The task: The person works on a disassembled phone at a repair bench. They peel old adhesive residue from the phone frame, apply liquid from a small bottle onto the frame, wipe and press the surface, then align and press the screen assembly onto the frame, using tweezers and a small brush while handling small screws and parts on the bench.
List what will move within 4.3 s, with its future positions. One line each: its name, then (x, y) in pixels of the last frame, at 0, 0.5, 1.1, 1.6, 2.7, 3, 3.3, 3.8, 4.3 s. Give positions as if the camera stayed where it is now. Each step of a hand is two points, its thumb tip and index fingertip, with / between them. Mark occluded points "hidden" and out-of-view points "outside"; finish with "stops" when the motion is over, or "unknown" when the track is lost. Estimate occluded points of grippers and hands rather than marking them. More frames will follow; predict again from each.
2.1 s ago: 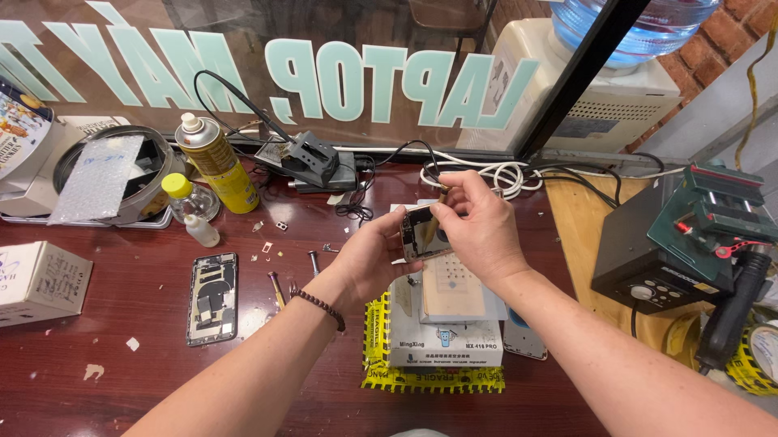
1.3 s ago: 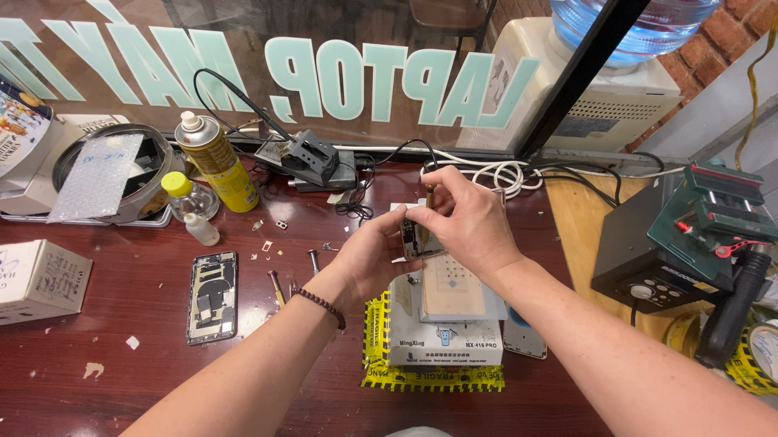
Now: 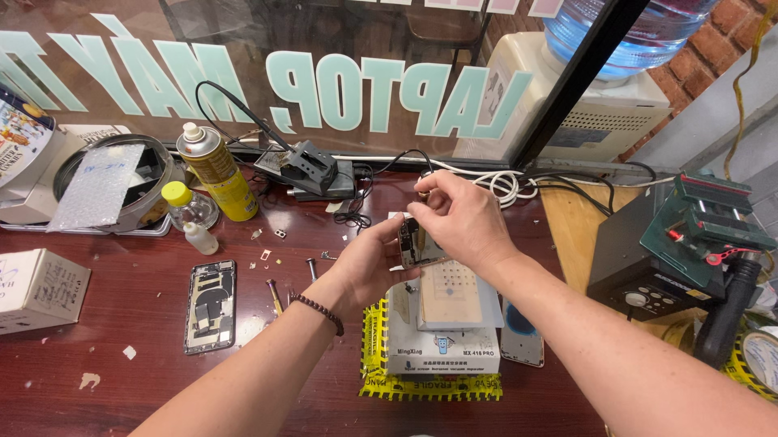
brass precision screwdriver: (422, 226) (422, 228) (421, 229) (435, 217) (464, 210) (462, 228) (454, 231) stops
left hand: (398, 215)/(415, 230) (398, 216)/(416, 230) (396, 215)/(414, 227) (396, 215)/(420, 220) (411, 223)/(416, 222) (423, 234)/(431, 229) (415, 231)/(422, 230) (411, 218)/(420, 220) (408, 216)/(417, 221)
right hand: (415, 209)/(423, 192) (418, 207)/(412, 190) (417, 212)/(417, 193) (437, 194)/(437, 180) (474, 184)/(481, 167) (466, 211)/(470, 190) (457, 216)/(462, 196) stops

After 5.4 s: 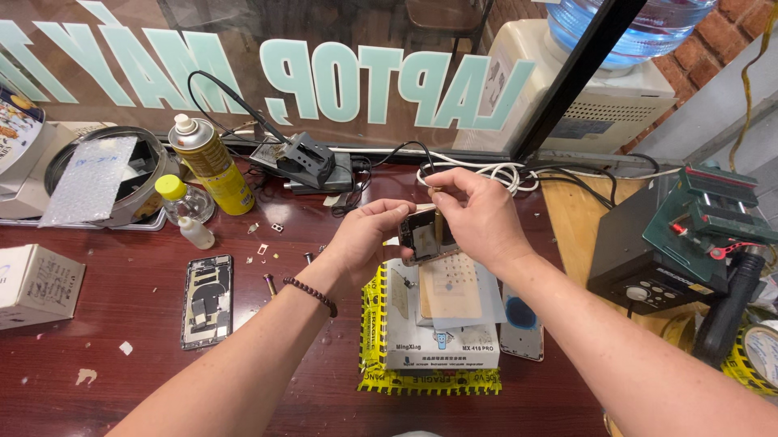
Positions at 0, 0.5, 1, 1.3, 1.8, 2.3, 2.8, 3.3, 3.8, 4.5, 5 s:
rose-gold phone frame with black coil: (440, 233) (439, 233) (441, 233) (439, 233) (441, 232) (440, 235) (442, 242) (440, 244) (446, 247) (441, 255) (436, 261)
brass precision screwdriver: (438, 221) (439, 221) (445, 219) (440, 223) (440, 221) (442, 222) (458, 216) (435, 203) (470, 197) (497, 215) (499, 222)
left hand: (403, 207)/(414, 210) (402, 206)/(411, 210) (403, 206)/(411, 210) (403, 206)/(411, 209) (401, 208)/(409, 210) (395, 215)/(401, 216) (396, 241)/(402, 244) (407, 233)/(411, 227) (380, 222)/(379, 228) (389, 215)/(387, 215) (415, 228)/(421, 228)
right hand: (432, 194)/(426, 181) (432, 192)/(428, 181) (443, 196)/(441, 180) (436, 201)/(433, 183) (437, 197)/(429, 180) (439, 201)/(428, 178) (461, 200)/(467, 177) (442, 184)/(454, 165) (484, 177)/(501, 160) (509, 197)/(525, 181) (513, 205)/(527, 188)

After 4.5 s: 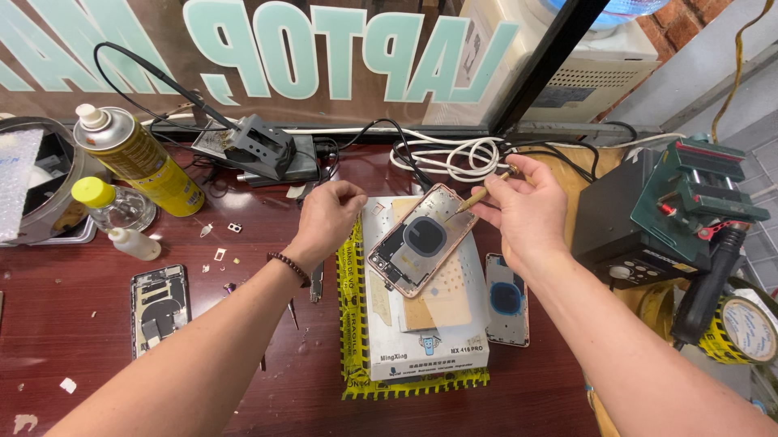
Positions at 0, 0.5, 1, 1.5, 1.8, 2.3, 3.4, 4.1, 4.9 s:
rose-gold phone frame with black coil: (422, 240) (417, 247) (416, 248) (417, 248) (414, 245) (416, 231) (442, 194) (443, 196) (445, 184)
brass precision screwdriver: (478, 195) (480, 202) (476, 200) (481, 198) (489, 191) (497, 205) (522, 242) (531, 210) (543, 171)
left hand: (363, 199)/(361, 199) (392, 210)/(398, 210) (386, 214)/(399, 213) (392, 202)/(397, 207) (370, 174)/(374, 176) (374, 249)/(380, 260) (363, 180)/(375, 194) (367, 173)/(392, 173) (358, 166)/(390, 163)
right hand: (491, 177)/(506, 157) (495, 184)/(508, 164) (492, 178)/(505, 159) (499, 177)/(511, 158) (504, 171)/(518, 152) (498, 169)/(496, 154) (508, 161)/(494, 178) (512, 167)/(492, 154) (523, 176)/(510, 164)

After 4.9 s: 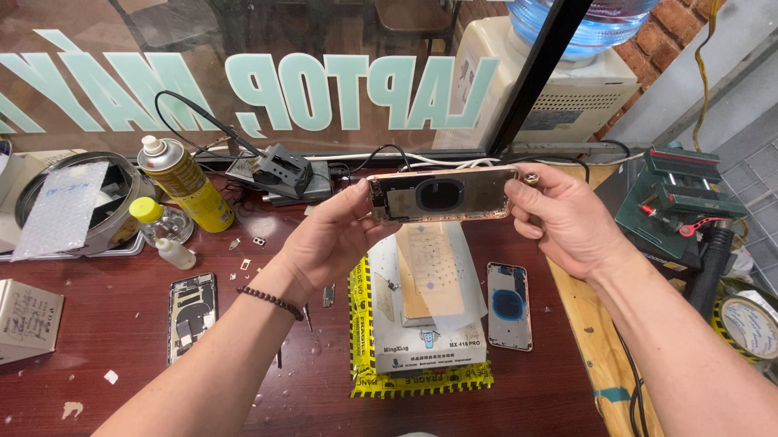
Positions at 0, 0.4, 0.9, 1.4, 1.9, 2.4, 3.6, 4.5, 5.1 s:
rose-gold phone frame with black coil: (441, 195) (442, 194) (447, 190) (444, 225) (450, 226) (429, 233) stops
brass precision screwdriver: (530, 181) (532, 180) (537, 179) (517, 200) (506, 219) (425, 220) (418, 222) (415, 223) (411, 223)
left hand: (362, 180)/(391, 179) (364, 180)/(392, 181) (365, 176)/(392, 178) (391, 209)/(406, 217) (398, 215)/(414, 216) stops
right hand: (512, 186)/(500, 177) (515, 186)/(503, 176) (517, 178)/(512, 176) (493, 203)/(487, 201) (506, 179)/(497, 182) (424, 201)/(427, 183) (416, 202)/(419, 184) (408, 204)/(413, 183) (404, 201)/(405, 184)

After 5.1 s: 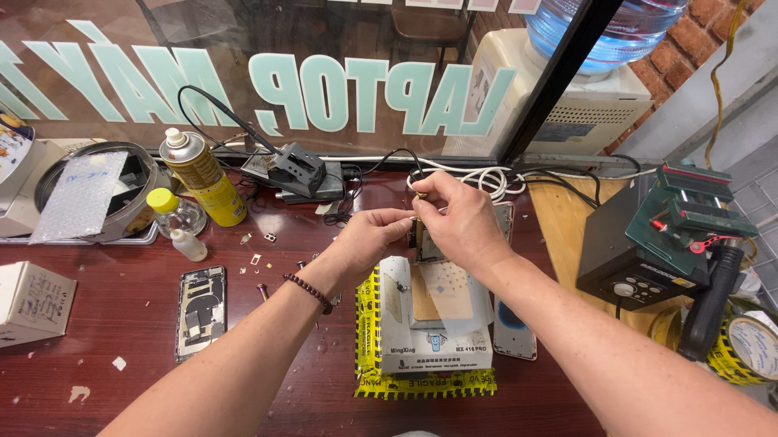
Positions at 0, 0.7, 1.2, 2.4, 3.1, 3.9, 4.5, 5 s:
rose-gold phone frame with black coil: (436, 240) (436, 241) (437, 241) (448, 234) (448, 247) (448, 259) (447, 259) (449, 250)
brass precision screwdriver: (421, 227) (420, 227) (419, 228) (439, 211) (436, 211) (470, 206) (496, 204) (508, 247)
left hand: (408, 220)/(421, 222) (409, 216)/(421, 222) (407, 214)/(420, 221) (403, 217)/(418, 222) (408, 234)/(404, 238) (402, 229)/(400, 230) (402, 223)/(401, 229) (394, 256)/(397, 269)
right hand: (415, 206)/(416, 189) (413, 202)/(422, 185) (406, 203)/(420, 186) (448, 184)/(451, 169) (456, 191)/(461, 182) (490, 181)/(497, 170) (515, 181)/(525, 168) (497, 221)/(496, 231)

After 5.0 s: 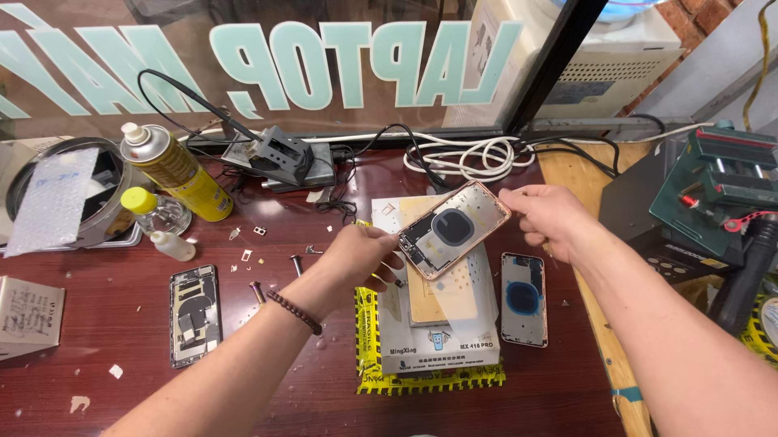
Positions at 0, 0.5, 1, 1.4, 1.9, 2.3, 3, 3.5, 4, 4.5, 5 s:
rose-gold phone frame with black coil: (453, 229) (441, 198) (438, 200) (444, 235) (449, 254) (451, 254) (454, 248) (440, 262) (443, 267) stops
brass precision screwdriver: (517, 225) (530, 274) (515, 289) (497, 185) (457, 188) (463, 186) (515, 181) (512, 258) (506, 224) (302, 236) (254, 301)
left hand: (395, 240)/(399, 253) (350, 171)/(392, 181) (397, 188)/(410, 180) (412, 202)/(429, 194) (427, 208)/(445, 199) (427, 206)/(445, 199) (422, 211)/(441, 207) (412, 233)/(423, 230) (419, 218)/(418, 217) (321, 256)/(320, 255) (270, 321)/(261, 331)
right hand: (505, 195)/(504, 206) (504, 206)/(503, 213) (487, 230)/(481, 242) (473, 197)/(478, 182) (445, 192)/(452, 187) (451, 191)/(457, 187) (488, 176)/(484, 177) (489, 209)/(484, 200) (509, 178)/(503, 179) (387, 182)/(382, 173) (438, 174)/(429, 174)

